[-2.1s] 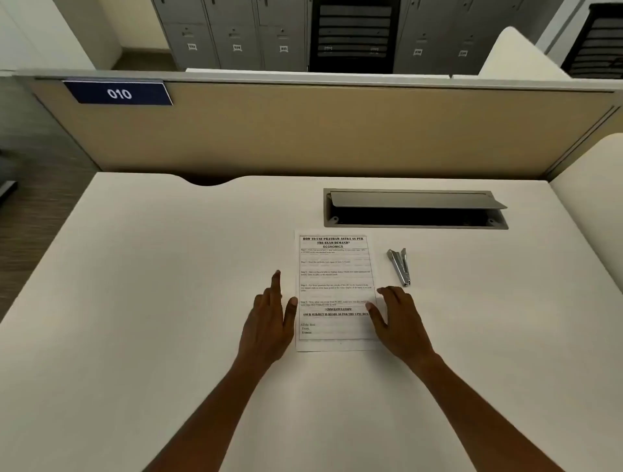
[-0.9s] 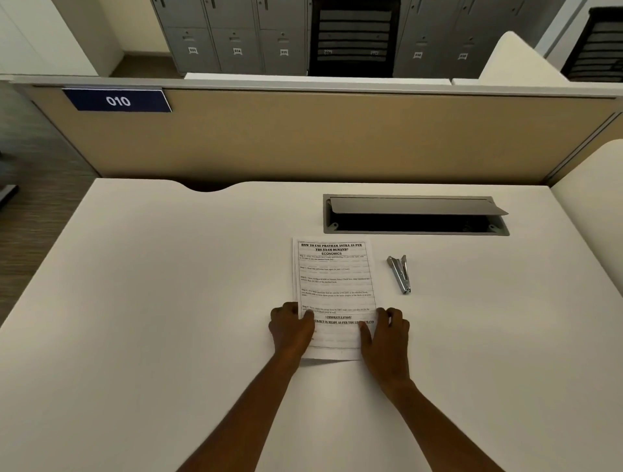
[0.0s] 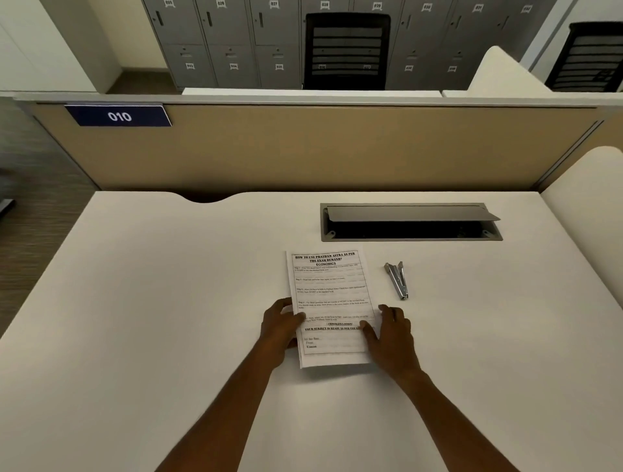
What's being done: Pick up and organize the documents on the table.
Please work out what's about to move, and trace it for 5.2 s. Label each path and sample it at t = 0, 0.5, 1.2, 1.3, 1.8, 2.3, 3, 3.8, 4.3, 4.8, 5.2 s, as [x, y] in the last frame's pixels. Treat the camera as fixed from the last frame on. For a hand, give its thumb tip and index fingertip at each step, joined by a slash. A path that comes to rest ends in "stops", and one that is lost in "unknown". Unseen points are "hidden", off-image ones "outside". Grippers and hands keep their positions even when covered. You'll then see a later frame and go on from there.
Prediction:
printed paper documents: [332, 306] [338, 348] [336, 340] [337, 337] [340, 334] [340, 342] [340, 358] [326, 367] [334, 375] [333, 353] [326, 347]
left hand: [303, 317]/[300, 303] [303, 367]/[300, 349] [286, 300]/[289, 301] [281, 282]/[286, 284] [275, 248]/[281, 245] [271, 257]/[279, 257] [271, 283]/[277, 274] [292, 312]/[295, 294] [278, 326]/[321, 293] [262, 289]/[261, 257] [262, 297]/[265, 283]
right hand: [363, 323]/[380, 308] [370, 331]/[379, 326] [376, 330]/[383, 323] [380, 328]/[384, 320] [396, 331]/[396, 318] [401, 335]/[397, 316] [394, 314]/[387, 295] [321, 347]/[332, 289] [345, 340]/[344, 289] [425, 299]/[399, 272] [427, 264]/[414, 250]

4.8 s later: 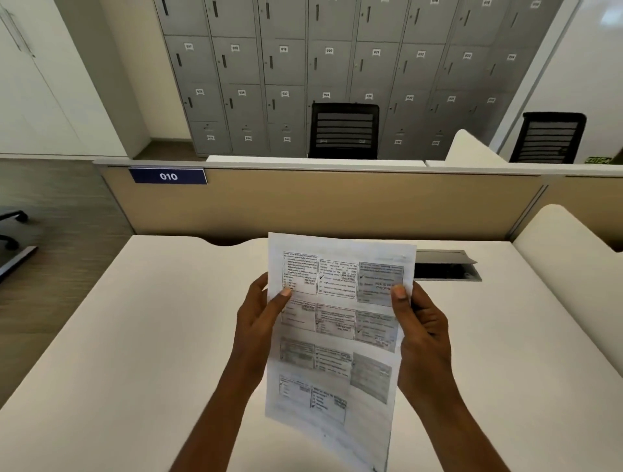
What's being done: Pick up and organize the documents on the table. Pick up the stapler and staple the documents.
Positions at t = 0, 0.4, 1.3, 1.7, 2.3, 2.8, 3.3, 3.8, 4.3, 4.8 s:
printed paper documents: [337, 341] [332, 336] [330, 322] [334, 325] [317, 320] [303, 330] [315, 364] [315, 369] stops
left hand: [287, 290]/[285, 271] [287, 296]/[290, 285] [288, 294]/[292, 286] [291, 299]/[295, 289] [283, 283]/[283, 275] [302, 282]/[299, 277] [318, 318]/[319, 303] [362, 393]/[357, 358] [364, 377]/[360, 356] [363, 377]/[358, 354]
right hand: [398, 291]/[381, 275] [400, 270]/[392, 263] [402, 268]/[390, 267] [399, 271]/[388, 268] [394, 289]/[386, 289] [376, 335]/[373, 335] [378, 377]/[376, 379] [372, 379]/[374, 385] [374, 377]/[379, 385] [390, 334]/[396, 332]

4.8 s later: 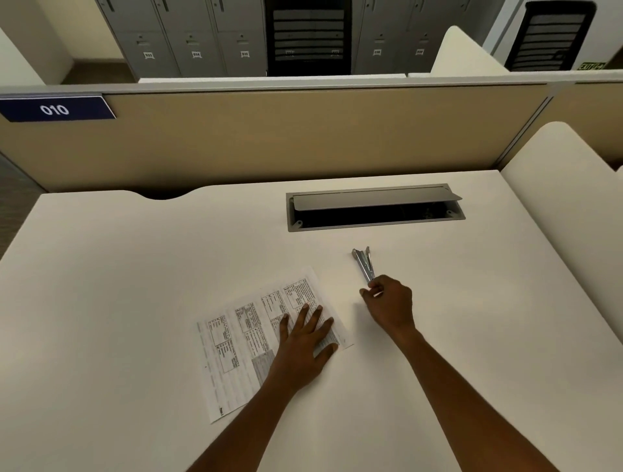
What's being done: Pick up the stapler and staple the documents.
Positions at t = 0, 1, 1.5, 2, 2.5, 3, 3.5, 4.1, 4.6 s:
small metal stapler: [366, 266] [365, 279] [363, 285] [359, 301] [349, 315] [351, 328] [338, 323] [362, 331] [355, 338]
left hand: [333, 342]/[328, 315] [334, 342]/[329, 314] [348, 304]/[343, 260] [332, 312]/[342, 288] [340, 337]/[335, 310] [344, 320]/[348, 309] [324, 317]/[328, 310] [314, 323]/[313, 316] [337, 339]/[336, 313]
right hand: [362, 292]/[369, 289] [369, 291]/[371, 299] [365, 296]/[369, 287] [358, 308]/[362, 294] [345, 313]/[351, 294] [344, 324]/[352, 288] [343, 333]/[338, 313] [370, 335]/[366, 331] [364, 338]/[351, 330]

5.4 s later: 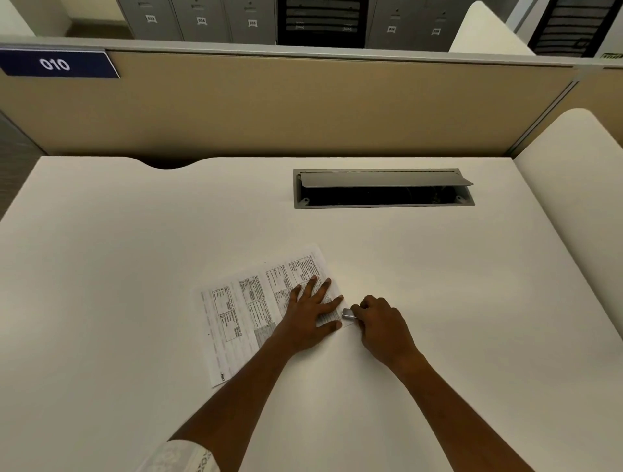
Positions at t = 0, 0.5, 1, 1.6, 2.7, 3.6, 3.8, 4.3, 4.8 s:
right hand: [364, 315]/[354, 311] [350, 316]/[342, 309] [361, 317]/[351, 308] [359, 316]/[348, 307] [361, 323]/[353, 308] [357, 316]/[347, 308] stops

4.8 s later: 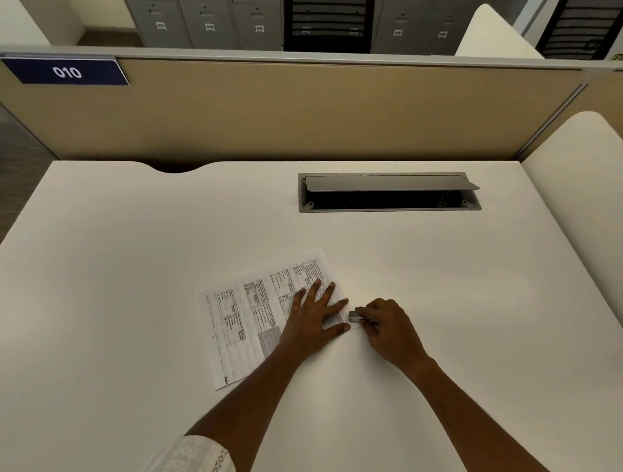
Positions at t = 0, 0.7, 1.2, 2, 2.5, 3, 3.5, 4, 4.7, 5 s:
right hand: [365, 318]/[356, 309] [357, 319]/[353, 309] [362, 321]/[354, 313] [354, 318]/[352, 312] [354, 317]/[353, 313] [352, 318]/[352, 315] [364, 323]/[355, 314] [364, 329]/[351, 320] [367, 323]/[356, 313] [360, 324]/[350, 316]

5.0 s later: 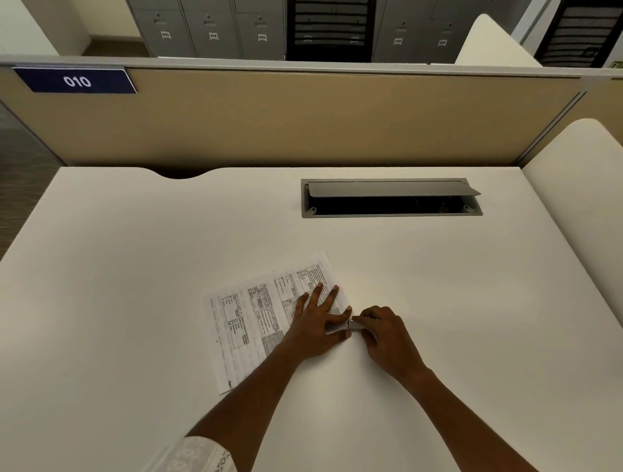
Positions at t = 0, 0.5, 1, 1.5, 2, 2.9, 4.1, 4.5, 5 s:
small metal stapler: [358, 325] [358, 325] [358, 324] [361, 319] [370, 318] [375, 324] [382, 289] [368, 286] [379, 261]
left hand: [348, 329]/[350, 310] [348, 329]/[349, 309] [347, 327]/[349, 309] [348, 328]/[348, 303] [349, 327]/[348, 303] [351, 318]/[347, 314] [366, 283]/[366, 283] [365, 258]/[364, 269] [330, 280]/[324, 280]
right hand: [363, 329]/[354, 321] [364, 336]/[355, 325] [364, 327]/[354, 316] [357, 319]/[354, 317] [371, 320]/[368, 309] [370, 326]/[368, 320] [386, 283]/[389, 272] [376, 303]/[377, 295] [380, 275]/[383, 276]

